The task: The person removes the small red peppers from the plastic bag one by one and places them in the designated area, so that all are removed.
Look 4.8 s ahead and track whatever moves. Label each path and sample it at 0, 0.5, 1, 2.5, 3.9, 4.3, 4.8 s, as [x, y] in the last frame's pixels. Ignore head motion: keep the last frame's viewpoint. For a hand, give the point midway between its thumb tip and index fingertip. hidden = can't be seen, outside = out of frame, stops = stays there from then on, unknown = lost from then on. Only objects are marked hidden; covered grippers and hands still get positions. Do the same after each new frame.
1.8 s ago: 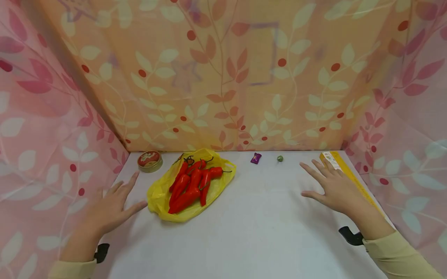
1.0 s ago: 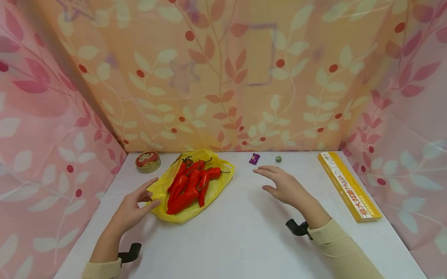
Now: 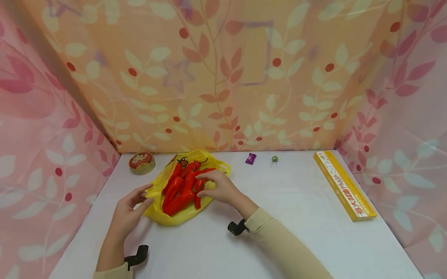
red pepper: [179, 202] [180, 202] [180, 195] [290, 186] [317, 194] stops
right hand: [195, 188] [187, 194] [190, 190] [286, 172] [311, 180] [308, 173] [287, 171]

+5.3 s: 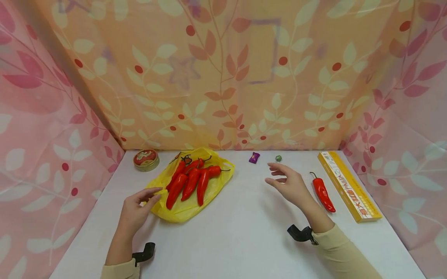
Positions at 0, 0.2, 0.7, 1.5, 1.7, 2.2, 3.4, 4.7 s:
red pepper: [203, 186] [203, 186] [203, 186] [203, 186] [203, 186] [203, 187] [225, 184] [278, 188]
right hand: [266, 172] [256, 173] [233, 172] [204, 174] [201, 175] [199, 177] [221, 172] [277, 176]

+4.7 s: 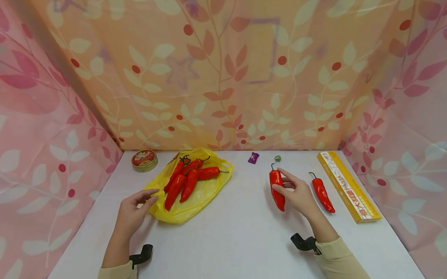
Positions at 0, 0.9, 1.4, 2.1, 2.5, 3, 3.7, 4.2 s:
red pepper: [277, 189] [306, 195] [310, 197] stops
right hand: [276, 177] [304, 184] [308, 186] [310, 187] [307, 183] [282, 176] [252, 174] [235, 173]

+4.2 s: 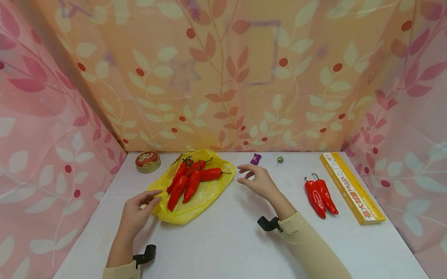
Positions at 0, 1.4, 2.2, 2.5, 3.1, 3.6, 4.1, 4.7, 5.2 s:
red pepper: [210, 174] [210, 174] [212, 174] [216, 175] [227, 178] [236, 178] [249, 182] [263, 185] [279, 190]
right hand: [236, 174] [214, 171] [215, 173] [221, 167] [238, 161] [243, 164] [248, 169] [262, 174] [276, 178]

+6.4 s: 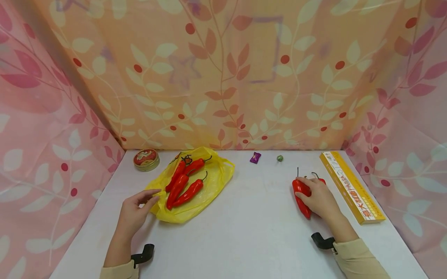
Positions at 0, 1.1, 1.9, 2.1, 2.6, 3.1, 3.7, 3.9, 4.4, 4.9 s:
right hand: [297, 187] [299, 188] [280, 176] [269, 175] [243, 175] [222, 174] [202, 178] [198, 180] [192, 182] [198, 177]

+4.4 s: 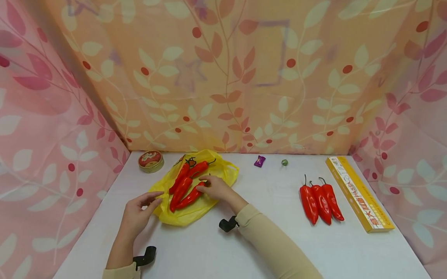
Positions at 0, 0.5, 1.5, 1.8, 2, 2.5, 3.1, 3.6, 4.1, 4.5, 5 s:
red pepper: [191, 197] [200, 194] [231, 190] [244, 191] [253, 192] [271, 192] [290, 198] [295, 202] [297, 204] [297, 205] [298, 213]
right hand: [196, 184] [201, 179] [226, 176] [238, 176] [246, 178] [266, 179] [285, 185] [291, 190] [291, 192] [290, 187] [270, 179]

